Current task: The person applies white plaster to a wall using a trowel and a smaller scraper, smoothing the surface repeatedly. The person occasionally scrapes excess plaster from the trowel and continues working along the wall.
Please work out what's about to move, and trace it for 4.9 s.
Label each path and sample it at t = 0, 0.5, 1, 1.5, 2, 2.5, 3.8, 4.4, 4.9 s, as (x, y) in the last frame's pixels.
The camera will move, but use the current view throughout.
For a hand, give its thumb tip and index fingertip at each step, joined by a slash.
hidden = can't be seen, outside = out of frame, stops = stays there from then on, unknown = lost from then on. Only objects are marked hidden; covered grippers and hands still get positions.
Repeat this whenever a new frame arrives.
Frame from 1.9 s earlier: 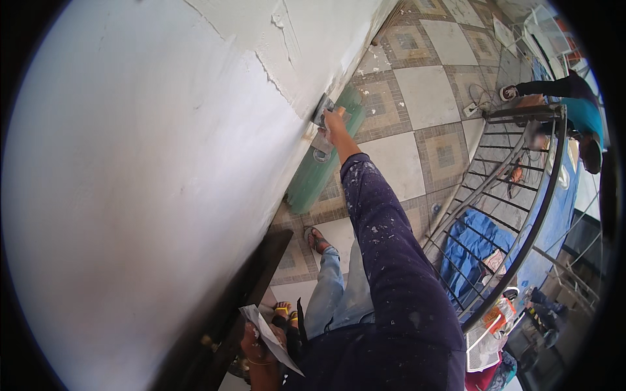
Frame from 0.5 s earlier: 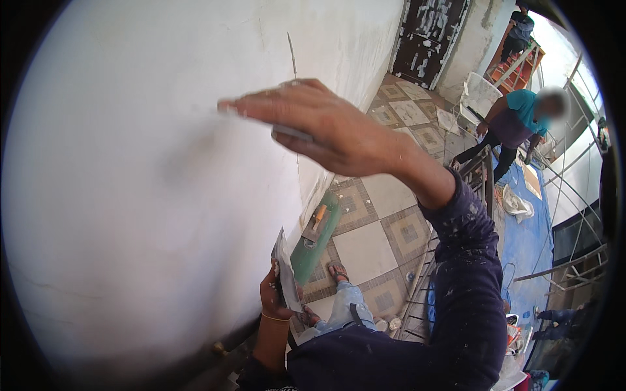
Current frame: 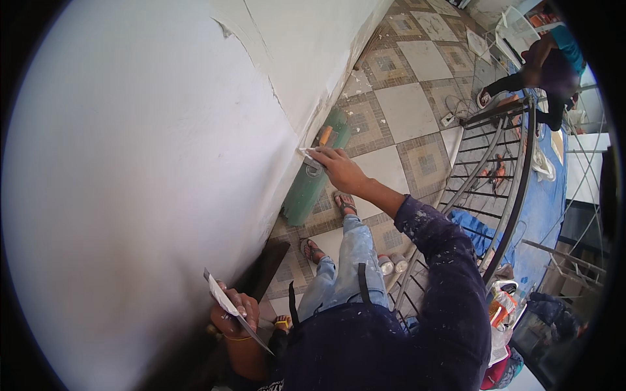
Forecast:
small metal scraper blade: (310, 157) (305, 132) (295, 64) hidden (257, 378) (310, 140) hidden outside (331, 349)
wide metal plastering trowel blade: (233, 309) (259, 322) (270, 313) (270, 318) (227, 257) (249, 314) (277, 302) outside (179, 380)
left hand: (215, 298)/(220, 284) (236, 312)/(250, 306) (247, 303)/(261, 303) (253, 306)/(269, 301) (228, 276)/(245, 254) (237, 309)/(241, 296) (252, 301)/(269, 283) outside outside/(172, 380)
right hand: (320, 167)/(307, 152) (304, 128)/(307, 128) (292, 56)/(294, 55) unknown

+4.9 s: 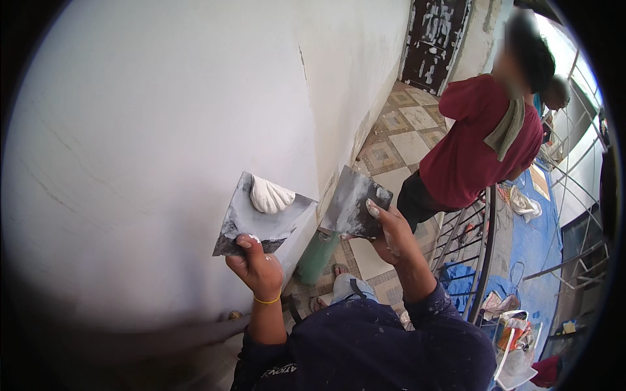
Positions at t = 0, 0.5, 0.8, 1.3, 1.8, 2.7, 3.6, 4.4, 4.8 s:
small metal scraper blade: (356, 203) (331, 219) (333, 211) (321, 209) (321, 191) (304, 39) (310, 139) (301, 246) (313, 237)
wide metal plastering trowel blade: (262, 215) (314, 225) (299, 259) (283, 293) (284, 296) (288, 279) (290, 294) (291, 280) (280, 264)
left hand: (244, 245)/(245, 232) (315, 236)/(315, 220) (295, 265)/(297, 255) (280, 294)/(276, 298) (280, 299)/(282, 309) (280, 285)/(281, 283) (280, 294)/(279, 295) (280, 275)/(286, 277) (270, 258)/(277, 259)
right hand: (369, 204)/(356, 193) (336, 212)/(322, 213) (341, 207)/(332, 209) (323, 207)/(322, 208) (323, 186)/(319, 188) (301, 19)/(306, 32) (318, 149)/(305, 137) (303, 253)/(298, 240) (317, 245)/(309, 233)

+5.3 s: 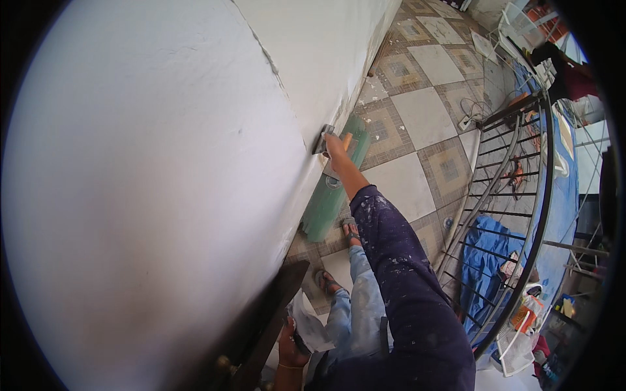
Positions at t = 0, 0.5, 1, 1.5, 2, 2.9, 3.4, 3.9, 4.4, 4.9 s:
small metal scraper blade: (323, 140) (306, 18) hidden outside (330, 165) outside hidden hidden hidden (582, 242)
wide metal plastering trowel blade: (308, 325) (313, 334) (324, 328) (256, 288) (292, 345) (311, 335) (317, 348) outside hidden (589, 284)
left hand: (288, 318)/(301, 309) (296, 332)/(317, 322) (301, 326)/(317, 310) (244, 314)/(279, 300) (261, 337)/(277, 332) (290, 332)/(308, 318) (296, 344)/(317, 328) outside unknown
right hand: (324, 133)/(320, 136) outside/(296, 14) unknown

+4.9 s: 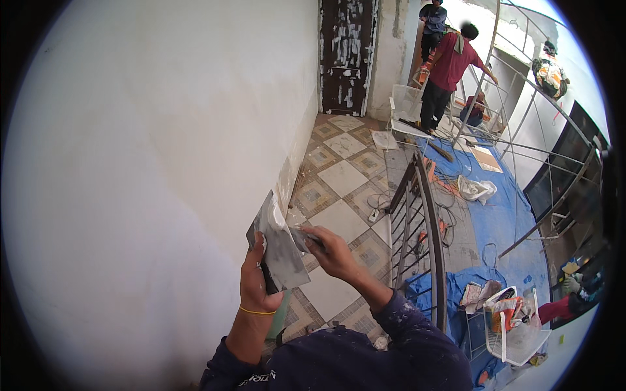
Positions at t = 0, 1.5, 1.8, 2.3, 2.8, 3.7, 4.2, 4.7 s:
small metal scraper blade: (304, 239) (250, 301) (359, 277) (319, 249) (257, 321) (273, 298) (281, 285) (290, 272)
wide metal plastering trowel blade: (278, 244) (267, 248) (249, 254) (253, 239) (262, 249) (253, 273) (252, 260) (241, 253)
left hand: (260, 237)/(277, 228) (264, 265)/(281, 270) (232, 244)/(250, 235) (237, 249)/(245, 247) (239, 262)/(270, 264) (231, 279)/(240, 271) (104, 377)/(92, 372) outside
right hand: (310, 238)/(305, 219) (238, 300)/(275, 271) (373, 267)/(365, 265) (337, 238)/(334, 224) (280, 332)/(240, 352) (271, 290)/(267, 295) (268, 276)/(267, 286) (265, 262)/(266, 272)

